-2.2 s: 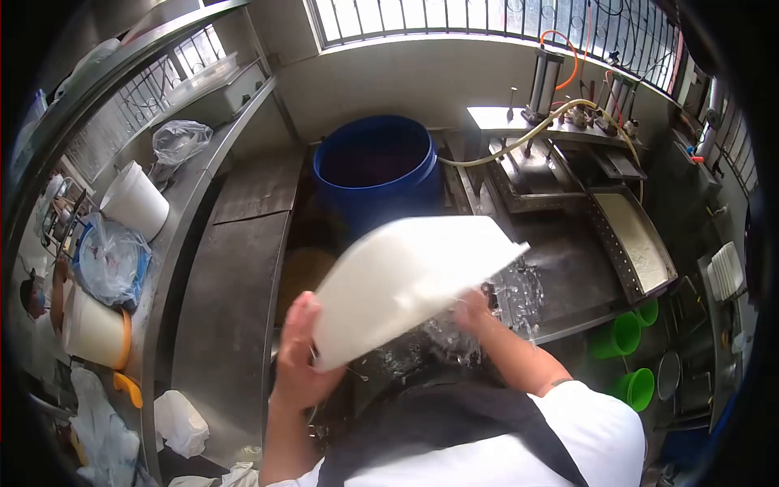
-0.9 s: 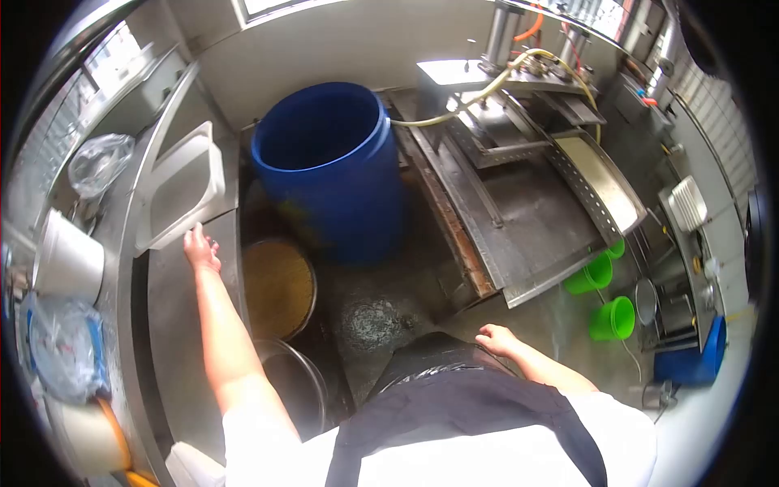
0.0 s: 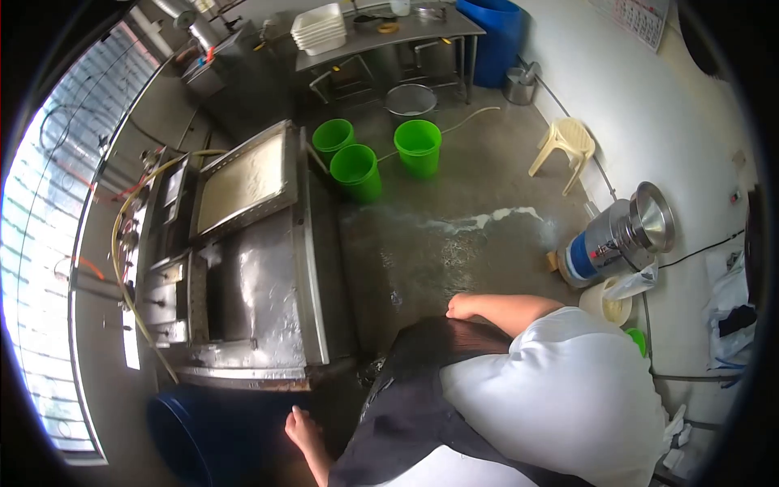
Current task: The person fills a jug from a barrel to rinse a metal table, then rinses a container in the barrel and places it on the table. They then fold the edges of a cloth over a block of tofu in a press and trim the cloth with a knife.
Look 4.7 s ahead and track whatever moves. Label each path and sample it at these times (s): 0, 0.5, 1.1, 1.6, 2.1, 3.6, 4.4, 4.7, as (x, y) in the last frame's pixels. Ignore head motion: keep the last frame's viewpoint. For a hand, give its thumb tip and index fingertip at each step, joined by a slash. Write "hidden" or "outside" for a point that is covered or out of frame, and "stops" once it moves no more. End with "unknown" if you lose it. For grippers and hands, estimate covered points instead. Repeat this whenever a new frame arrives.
long yellow hose: (119, 231) (119, 231) (119, 231) (119, 231) (471, 112) (474, 5) (477, 16) (476, 12)
left hand: (298, 401)/(309, 408) (396, 253)/(389, 257) (424, 80)/(417, 82) (477, 35)/(472, 26) (473, 43)/(473, 34) outside stops
right hand: (446, 314)/(452, 312) (505, 230)/(510, 234) (542, 177)/(542, 183) (516, 111)/(518, 117) (495, 101)/(495, 99) outside outside/(491, 2) outside

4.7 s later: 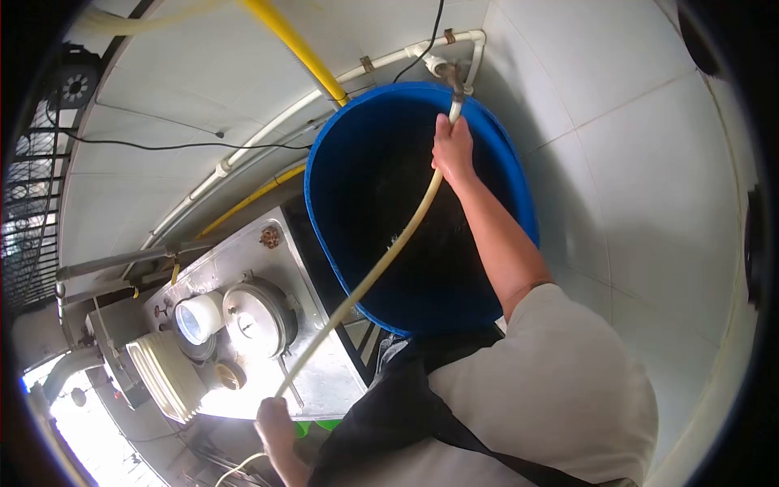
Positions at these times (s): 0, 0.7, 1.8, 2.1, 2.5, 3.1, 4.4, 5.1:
long yellow hose: (371, 278) outside stops
left hand: (279, 398)/(277, 401) (284, 400)/(265, 401) outside outside outside outside outside outside
right hand: (437, 110)/(442, 123) (443, 71)/(444, 69) (352, 468)/(351, 464) (346, 409)/(342, 402) outside/(313, 482) outside outside outside

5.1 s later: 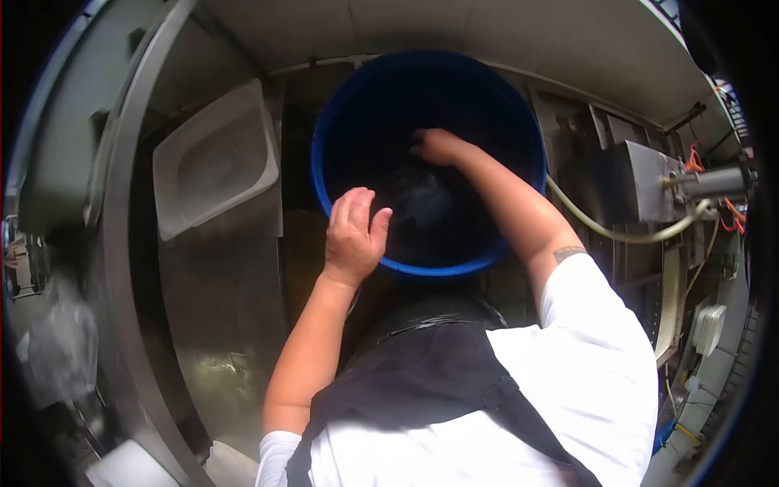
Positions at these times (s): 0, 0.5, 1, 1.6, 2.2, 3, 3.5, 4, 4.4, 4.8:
long yellow hose: (633, 239) (633, 239) (633, 239) (633, 239) (655, 224) hidden (720, 233) (706, 254) (700, 263) (700, 263)
white cut-open plastic jug: (424, 201) (413, 196) (408, 194) (701, 345) (612, 427) (661, 404) (638, 419) (606, 435) (573, 448) outside
left hand: (385, 210)/(371, 193) (391, 206)/(380, 207) (399, 202)/(389, 205) (544, 197)/(552, 184) (562, 202)/(565, 193) unknown
right hand: (412, 152)/(412, 142) (386, 199)/(389, 194) (405, 214)/(409, 210) (656, 350)/(670, 316) (649, 406)/(651, 405) (703, 399)/(705, 401) unknown

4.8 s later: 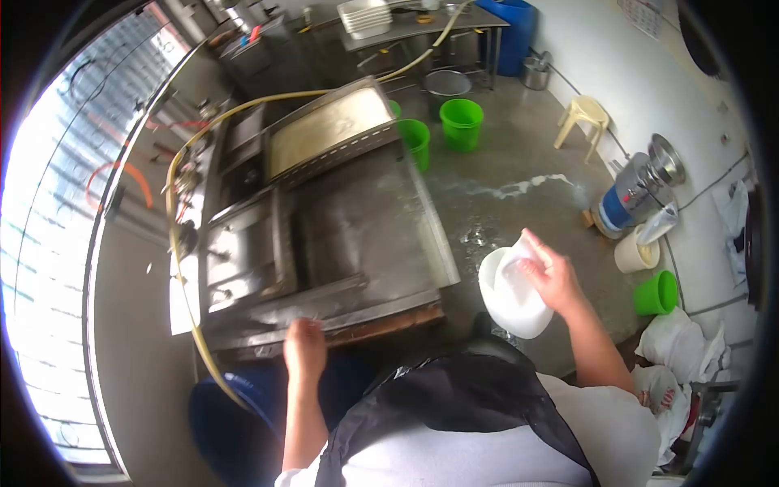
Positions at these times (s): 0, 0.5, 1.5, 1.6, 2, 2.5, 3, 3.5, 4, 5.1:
white cut-open plastic jug: (516, 290) (573, 183) (407, 16) (413, 42) (461, 99) (428, 74) (423, 66) (404, 109) (468, 303) (258, 454)
perforated metal mold with tofu: (329, 129) (329, 129) (328, 128) (330, 128) (333, 129) (340, 132) (353, 138) (342, 138) stops
thin white cheesecloth: (329, 127) (329, 127) (328, 125) (331, 125) (334, 123) (342, 125) (356, 129) (344, 134) stops
left hand: (315, 322)/(308, 321) (457, 217)/(443, 207) (387, 95)/(378, 102) (392, 100)/(384, 108) (390, 102)/(386, 111) (397, 122)/(395, 129) (421, 133)/(418, 137) (468, 214)/(460, 223) (536, 328)/(536, 334) outside
right hand: (521, 261)/(526, 227) (553, 165)/(542, 145) (394, 42)/(381, 38) (413, 57)/(401, 49) (463, 92)/(461, 91) (439, 66)/(434, 65) (433, 57)/(429, 54) (427, 86)/(420, 90) (451, 267)/(442, 272) (258, 449)/(254, 450)

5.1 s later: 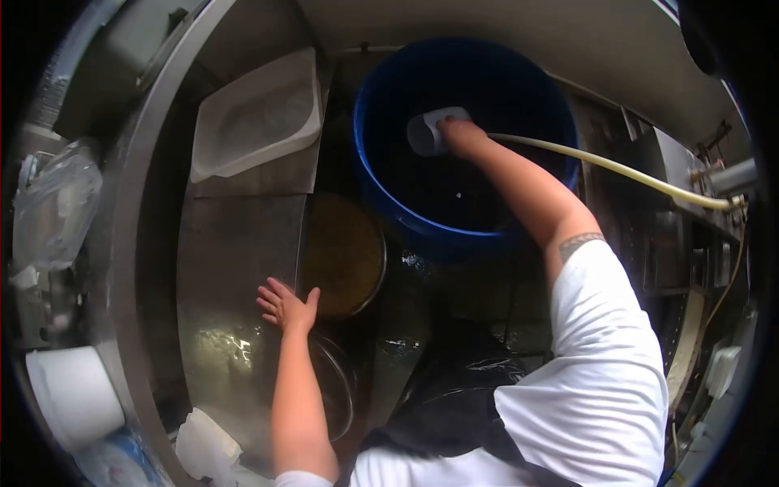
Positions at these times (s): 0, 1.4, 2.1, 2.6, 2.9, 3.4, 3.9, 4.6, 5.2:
white cut-open plastic jug: (436, 131) (427, 147) outside outside outside (676, 462) hidden (675, 354) (656, 343)
left hand: (316, 289)/(268, 277) (298, 312)/(267, 278) (390, 368)/(375, 357) (584, 465)/(580, 457) (618, 471)/(633, 460) (661, 420)/(665, 411) (702, 352)/(701, 348) (669, 393)/(680, 376) (666, 375)/(665, 366)
right hand: (446, 137)/(441, 127) (423, 152)/(444, 142) outside outside outside (682, 451)/(689, 438) (734, 350)/(735, 348) (698, 380)/(714, 359) (688, 377)/(699, 364)

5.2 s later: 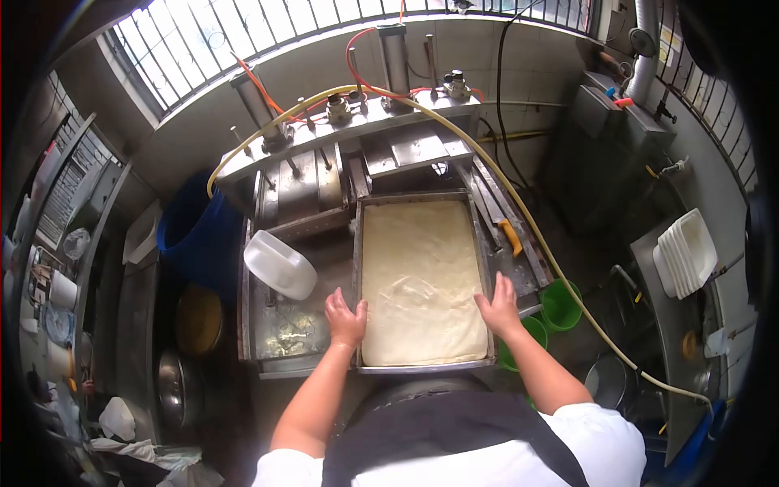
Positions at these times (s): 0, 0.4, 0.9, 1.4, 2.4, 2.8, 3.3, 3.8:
thin white cheesecloth: (421, 282) (424, 284) (419, 289) (420, 287) (426, 323) (421, 297) (419, 283) (415, 279)
left hand: (362, 300)/(338, 287) (364, 305)/(350, 303) (365, 312)/(353, 314) (362, 302)/(351, 304) (380, 359)/(375, 357) (367, 313)/(349, 297) stops
right hand: (473, 295)/(495, 270) (485, 309)/(497, 285) (487, 303)/(493, 281) (485, 304)/(493, 280) (482, 339)/(478, 336) (449, 280)/(456, 258) (405, 226)/(411, 211) (401, 346)/(394, 331)

